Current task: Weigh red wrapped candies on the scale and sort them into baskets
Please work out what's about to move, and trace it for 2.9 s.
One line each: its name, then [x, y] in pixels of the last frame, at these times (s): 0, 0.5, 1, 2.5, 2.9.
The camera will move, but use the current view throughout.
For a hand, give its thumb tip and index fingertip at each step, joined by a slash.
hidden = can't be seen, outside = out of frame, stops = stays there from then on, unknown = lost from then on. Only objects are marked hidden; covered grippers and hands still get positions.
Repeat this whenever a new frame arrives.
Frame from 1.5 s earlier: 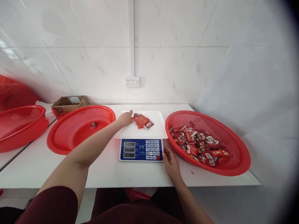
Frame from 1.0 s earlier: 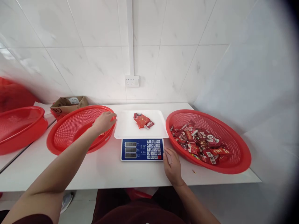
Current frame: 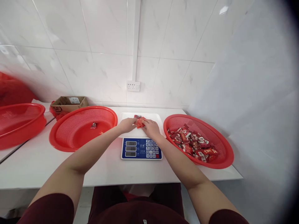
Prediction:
bunch of red candy packets: [140, 123] [146, 119] [145, 118] [84, 137] [84, 137]
left hand: [137, 125]/[136, 124] [138, 124]/[139, 122] [112, 129]/[110, 127] [102, 140]/[101, 139] [102, 141]/[101, 140]
right hand: [143, 127]/[142, 123] [150, 118]/[147, 119] [150, 114]/[148, 115] [133, 118]/[133, 114] [133, 118]/[133, 116]

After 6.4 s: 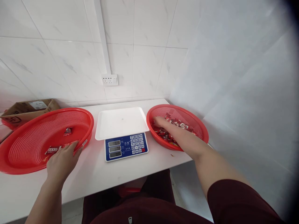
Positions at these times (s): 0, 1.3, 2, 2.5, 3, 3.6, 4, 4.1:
dark red candy packet with white lettering: hidden hidden [155, 121] [148, 117] [123, 126] stops
left hand: [81, 146]/[76, 142] [85, 146]/[79, 140] [84, 147]/[80, 140] [102, 143]/[101, 137] [96, 146]/[96, 141] [94, 142]/[93, 137] [95, 141]/[95, 136] [100, 140]/[100, 135]

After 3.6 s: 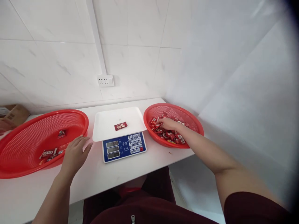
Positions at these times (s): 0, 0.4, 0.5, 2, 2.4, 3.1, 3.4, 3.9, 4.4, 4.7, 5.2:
red candy packet with round white label: hidden hidden hidden [128, 143] [126, 152] [126, 165] [113, 158] [125, 127] [131, 119] stops
small red candy with white label: hidden hidden hidden [134, 148] [135, 155] [137, 169] [131, 162] [117, 128] [121, 122] [124, 127] [124, 127]
left hand: [92, 143]/[91, 139] [93, 142]/[92, 138] [97, 141]/[97, 137] [128, 144]/[129, 139] [126, 149]/[128, 146] [123, 155]/[127, 152] [118, 153]/[116, 146] [117, 129]/[118, 124] [120, 122]/[122, 121] [107, 123]/[107, 118] [77, 132]/[73, 129]
right hand: [161, 126]/[157, 124] [161, 119]/[162, 122] [160, 117]/[162, 121] [131, 138]/[129, 143] [130, 144]/[128, 146] [133, 158]/[127, 151] [126, 153]/[122, 146] [131, 128]/[130, 124] [131, 124]/[134, 113] [143, 124]/[142, 115] [164, 123]/[161, 118]

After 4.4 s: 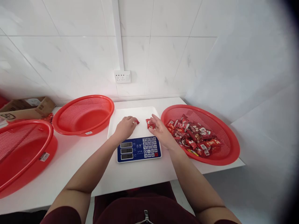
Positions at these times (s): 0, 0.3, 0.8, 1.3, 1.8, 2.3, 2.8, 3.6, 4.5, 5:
dark red candy packet with white lettering: [134, 125] [134, 125] [134, 125] [134, 125] [134, 125] [134, 125] [134, 125] [132, 121] [126, 119] [126, 119]
small red candy with white label: [136, 123] [139, 129] [139, 129] [139, 129] [139, 129] [139, 129] [139, 129] [136, 125] [132, 122] [132, 122]
orange-red candy with yellow print: hidden hidden hidden hidden [174, 115] [156, 133] [144, 121] [138, 119] [140, 117] [140, 117]
left hand: [135, 123]/[137, 122] [123, 122]/[122, 117] [93, 129]/[90, 125] [96, 131]/[95, 128] [133, 137]/[134, 132] [153, 134]/[154, 140] [148, 147]/[149, 149] [135, 128]/[138, 124] [153, 147]/[154, 143] [154, 151]/[156, 147]
right hand: [149, 127]/[151, 115] [163, 130]/[162, 118] [186, 128]/[181, 122] [170, 131]/[168, 127] [176, 115]/[175, 116] [157, 131]/[158, 133] [148, 123]/[145, 118] [143, 123]/[137, 118] [191, 142]/[187, 127] [204, 150]/[198, 128]

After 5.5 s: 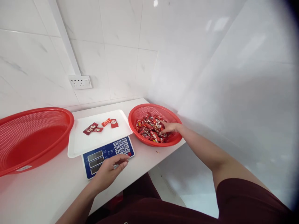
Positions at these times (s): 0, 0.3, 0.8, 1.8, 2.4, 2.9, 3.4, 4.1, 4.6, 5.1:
large dark red patterned packet: hidden hidden [151, 116] [129, 134] [104, 134] [106, 133] [108, 135] [100, 135] stops
left hand: [126, 161]/[130, 158] [124, 163]/[127, 160] [120, 162]/[122, 157] [120, 145]/[120, 136] [104, 138]/[103, 129] [109, 130]/[106, 120] [115, 130]/[115, 123] [73, 176]/[74, 178] [100, 179]/[104, 177] [106, 180]/[109, 178]
right hand: [160, 135]/[158, 121] [158, 129]/[158, 125] [150, 120]/[147, 115] [131, 131]/[126, 129] [140, 130]/[138, 124] [152, 137]/[150, 131] [151, 138]/[150, 132] [151, 139]/[150, 134] [152, 140]/[149, 139] [153, 134]/[154, 138]

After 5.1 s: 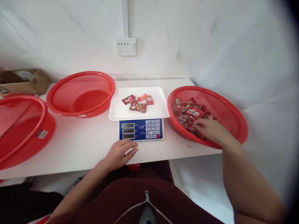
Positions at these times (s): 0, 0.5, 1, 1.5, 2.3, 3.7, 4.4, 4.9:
red candy packet with round white label: hidden [196, 122] [186, 108] [143, 98] [139, 100] stops
left hand: [135, 149]/[138, 149] [139, 147]/[141, 146] [138, 145]/[141, 144] [130, 146]/[133, 145] [132, 146]/[135, 145] [134, 151]/[136, 151] stops
right hand: [193, 125]/[193, 129] [202, 119]/[197, 119] [192, 105]/[190, 100] [149, 101]/[145, 96] [135, 111]/[131, 105] [156, 127]/[156, 116] stops

